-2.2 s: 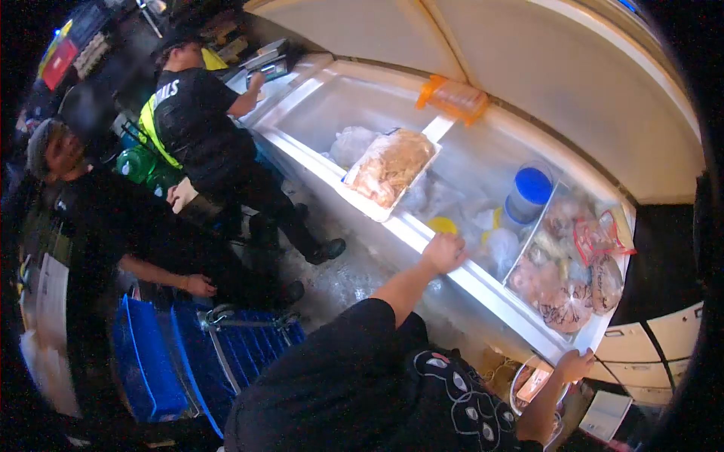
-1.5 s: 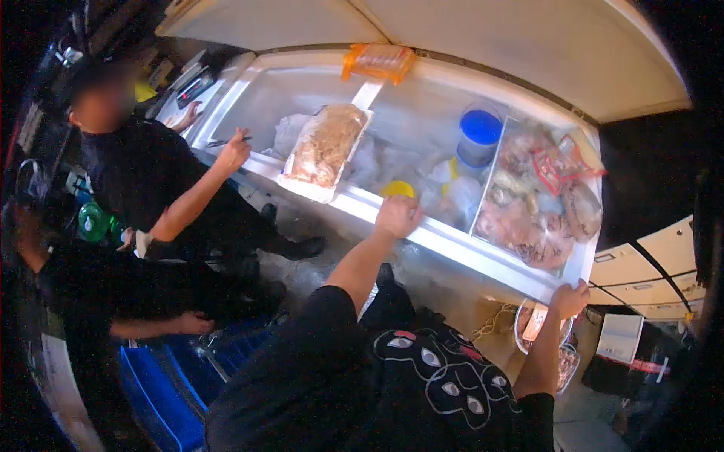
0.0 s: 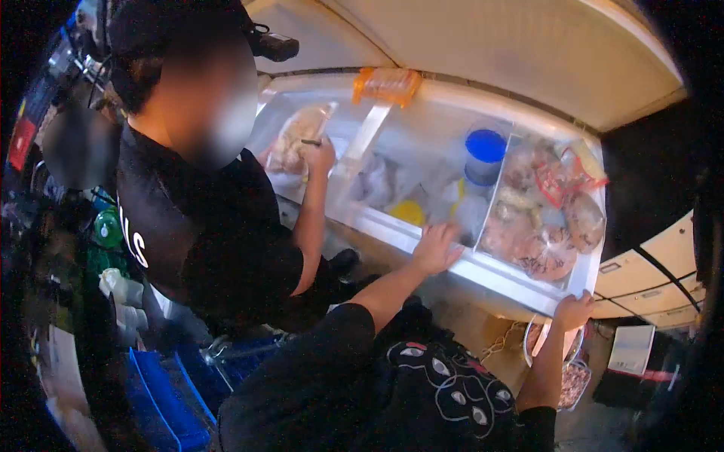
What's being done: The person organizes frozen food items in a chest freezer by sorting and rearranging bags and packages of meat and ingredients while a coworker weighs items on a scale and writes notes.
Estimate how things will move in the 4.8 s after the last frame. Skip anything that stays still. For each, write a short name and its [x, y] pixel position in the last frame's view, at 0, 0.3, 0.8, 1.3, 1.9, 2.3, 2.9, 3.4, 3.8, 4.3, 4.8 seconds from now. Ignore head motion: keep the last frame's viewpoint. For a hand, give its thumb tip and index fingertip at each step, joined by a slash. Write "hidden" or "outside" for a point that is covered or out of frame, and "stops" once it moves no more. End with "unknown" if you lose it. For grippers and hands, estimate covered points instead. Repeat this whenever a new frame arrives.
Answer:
left hand: [457, 249]/[454, 227] [459, 250]/[457, 234] [459, 248]/[457, 235] [458, 249]/[456, 238] [456, 248]/[454, 237] [450, 233]/[439, 227] [451, 235]/[442, 230] stops
right hand: [575, 297]/[585, 290] [577, 297]/[587, 291] [577, 298]/[587, 292] [578, 297]/[588, 290] [576, 297]/[592, 287] [588, 274]/[595, 271] stops

